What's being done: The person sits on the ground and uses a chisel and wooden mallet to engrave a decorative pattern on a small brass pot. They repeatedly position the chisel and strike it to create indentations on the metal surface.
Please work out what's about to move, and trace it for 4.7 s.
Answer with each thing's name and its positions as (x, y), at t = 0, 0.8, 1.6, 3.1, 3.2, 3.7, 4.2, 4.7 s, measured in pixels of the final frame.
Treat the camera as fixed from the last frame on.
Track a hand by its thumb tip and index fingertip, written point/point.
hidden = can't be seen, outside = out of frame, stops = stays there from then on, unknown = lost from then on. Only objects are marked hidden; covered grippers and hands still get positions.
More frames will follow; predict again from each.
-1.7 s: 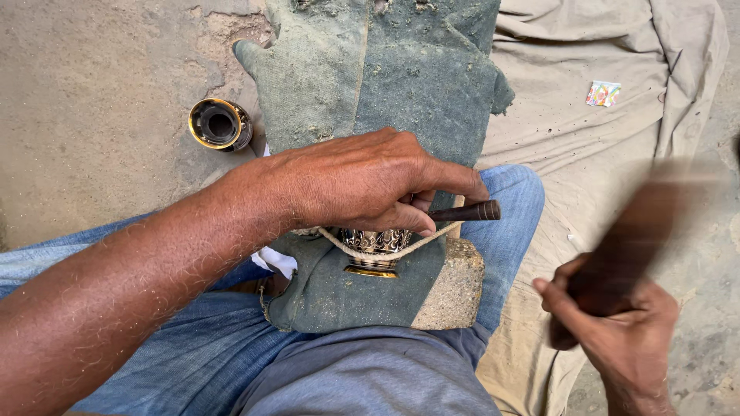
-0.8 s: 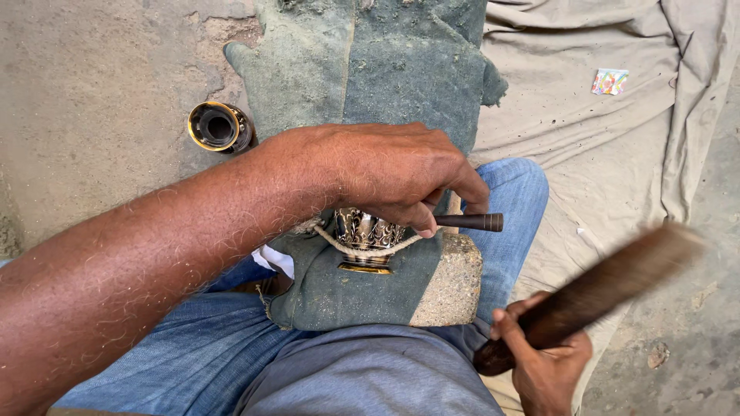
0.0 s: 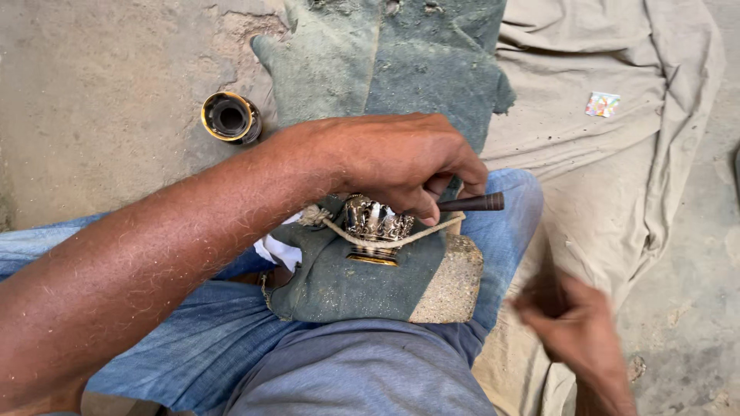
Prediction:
dark metal chisel: (460, 205) (436, 176) (443, 185) (440, 196) (440, 195) (447, 177) (448, 186) (335, 171)
flat wooden mallet: (549, 272) (695, 206) (698, 164) (637, 225) (665, 206) (637, 182) (668, 233) (508, 183)
left hand: (428, 223)/(446, 198) (417, 212)/(442, 161) (423, 222)/(453, 170) (418, 226)/(462, 181) (418, 229)/(461, 181) (425, 216)/(457, 165) (423, 223)/(457, 171) (346, 200)/(349, 170)
right hand: (505, 309)/(516, 299) (590, 253)/(612, 237) (605, 245)/(628, 214) (607, 257)/(619, 245) (606, 260)/(634, 234) (603, 250)/(620, 225) (612, 252)/(615, 231) (460, 247)/(465, 210)

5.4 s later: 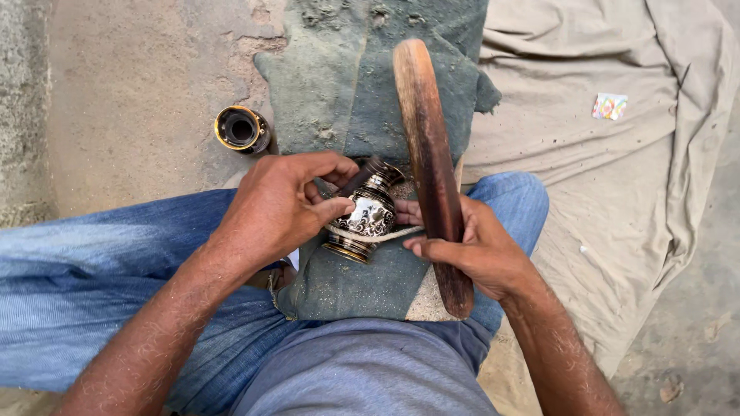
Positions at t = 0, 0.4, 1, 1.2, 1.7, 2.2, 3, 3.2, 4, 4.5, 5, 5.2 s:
dark metal chisel: (355, 181) (334, 175) (347, 195) (350, 190) (392, 156) (410, 159) (415, 159) (414, 161) (421, 169) (422, 175) stops
flat wooden mallet: (432, 179) (419, 168) (433, 170) (417, 180) (559, 241) (670, 174) (621, 123) (638, 109) (564, 185) (611, 176) (728, 190) (646, 187)
thin white rope: (376, 239) (376, 239) (378, 224) (368, 229) (375, 233) stops
left hand: (352, 210)/(356, 172) (339, 210)/(338, 185) (352, 224)/(351, 191) (344, 220)/(342, 184) (394, 194)/(397, 156) (403, 193)/(415, 143) (406, 195)/(418, 137) (407, 194)/(419, 136) (405, 206)/(425, 150) (408, 209)/(434, 160) stops
right hand: (418, 248)/(408, 201) (397, 240)/(397, 189) (405, 225)/(418, 200) (391, 237)/(406, 197) (519, 265)/(525, 256) (561, 257)/(584, 228) (610, 223)/(614, 187) (608, 204)/(619, 170) (592, 230)/(602, 198) (595, 241)/(612, 201) (598, 248)/(627, 224) (599, 255)/(619, 223)

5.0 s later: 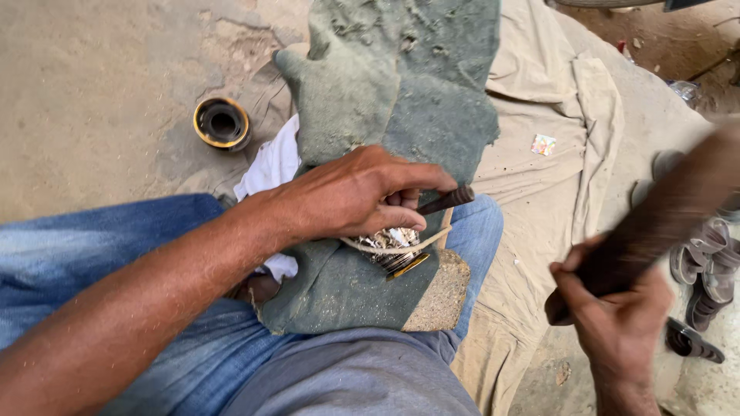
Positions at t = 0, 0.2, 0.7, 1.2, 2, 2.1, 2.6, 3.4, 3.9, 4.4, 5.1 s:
dark metal chisel: (441, 202) (441, 204) (442, 206) (444, 209) (446, 207) (445, 207) (436, 178) (431, 185) (327, 158) (313, 175) (337, 172)
flat wooden mallet: (647, 229) (593, 221) (577, 229) (578, 235) (639, 266) (538, 241) (610, 211) (620, 217) (469, 296) hidden hidden
engraved brass pot: (390, 242) (390, 242) (390, 242) (390, 242) (390, 242) (390, 242) (390, 242) (390, 242) (390, 242) (396, 237) (377, 224)
thin white rope: (400, 250) (400, 250) (400, 250) (400, 250) (400, 250) (400, 250) (400, 250) (400, 250) (400, 250) (376, 250) (412, 217)
left hand: (423, 231)/(454, 188) (422, 233)/(454, 189) (422, 237)/(455, 196) (422, 236)/(456, 199) (425, 234)/(461, 195) (424, 233)/(462, 194) (417, 214)/(428, 176) (412, 220)/(422, 190) (340, 187)/(338, 156) (328, 192)/(322, 161) (341, 183)/(339, 155)
right hand: (557, 266)/(578, 248) (557, 272)/(573, 247) (551, 278)/(565, 253) (552, 283)/(569, 257) (551, 278)/(568, 265) (540, 289)/(559, 268) (534, 258)/(554, 234) (565, 217)/(581, 206) (456, 322)/(475, 294) (404, 256)/(410, 237) (388, 261)/(389, 259)

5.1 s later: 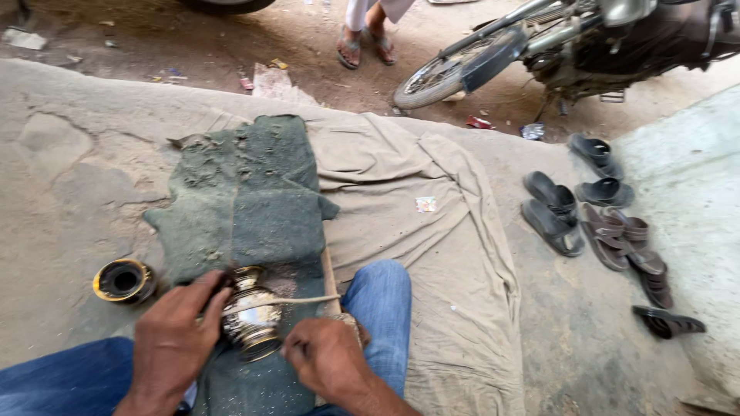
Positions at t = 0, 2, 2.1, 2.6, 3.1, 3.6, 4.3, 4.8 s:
dark metal chisel: (217, 287) hidden (242, 318) (228, 275) (232, 301) (223, 305) (227, 307) (71, 388)
engraved brass pot: (251, 314) hidden (258, 306) (233, 311) (250, 311) (252, 315) (253, 316) (251, 327)
right hand: (291, 348)/(292, 347) (712, 401)/(729, 409) (607, 341)/(620, 340) (276, 377)/(250, 346) (278, 353)/(269, 336) (373, 292)/(374, 275) (215, 216)/(228, 196) (422, 202)/(406, 206)

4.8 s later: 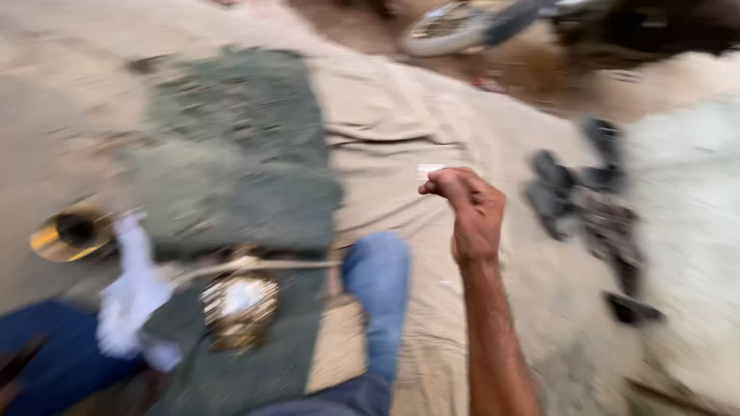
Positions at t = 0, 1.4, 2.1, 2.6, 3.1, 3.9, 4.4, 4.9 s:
dark metal chisel: (21, 361) (219, 268) (183, 256) (233, 244) (232, 240) (226, 240) (220, 239) (216, 239)
flat wooden mallet: hidden (421, 178) (550, 208) (425, 183) (359, 141) (329, 144) (388, 142) (319, 177)
left hand: (88, 344)/(78, 321) (236, 285)/(214, 262) (203, 290)/(198, 256) (237, 276)/(231, 235) (238, 275)/(221, 232) (236, 275)/(215, 234) (234, 274)/(214, 234) (230, 273)/(207, 233)
right hand: (448, 187)/(426, 186) (398, 255)/(408, 230) (488, 253)/(517, 223) (386, 249)/(401, 216) (380, 215)/(382, 188) (383, 201)/(362, 174) (374, 185)/(353, 145) (376, 192)/(352, 159)

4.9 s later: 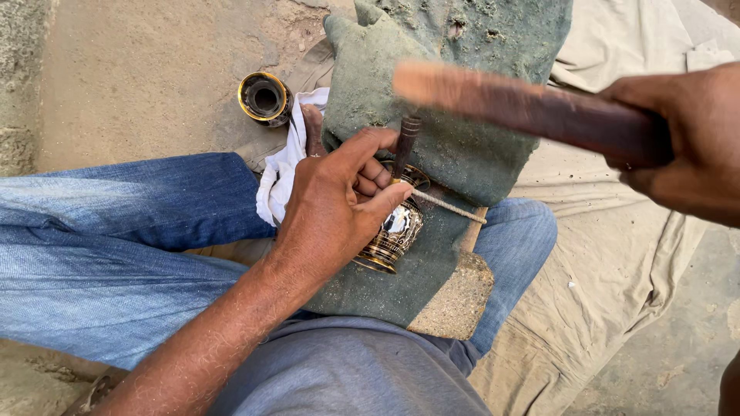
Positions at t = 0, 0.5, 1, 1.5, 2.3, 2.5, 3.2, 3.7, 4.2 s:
dark metal chisel: (405, 148) (402, 145) (396, 147) (392, 148) (390, 148) (391, 149) (405, 177) (416, 178) (423, 178)
flat wooden mallet: (534, 112) (648, 56) (652, 54) (519, 80) (638, 67) (688, 50) (682, 225) (548, 153) (546, 154)
left hand: (405, 191)/(398, 138) (403, 190)/(394, 137) (402, 191)/(393, 139) (401, 189)/(388, 136) (399, 190)/(386, 139) (398, 191)/(387, 140) (417, 212)/(405, 169) (417, 214)/(412, 161) (419, 215)/(418, 164)
right hand: (605, 157)/(597, 102) (595, 118)/(606, 72) (604, 121)/(599, 69) (613, 125)/(602, 82) (610, 134)/(583, 73) (604, 108)/(622, 85) (644, 188)/(675, 143) (645, 228)/(639, 173) (642, 223)/(626, 178)

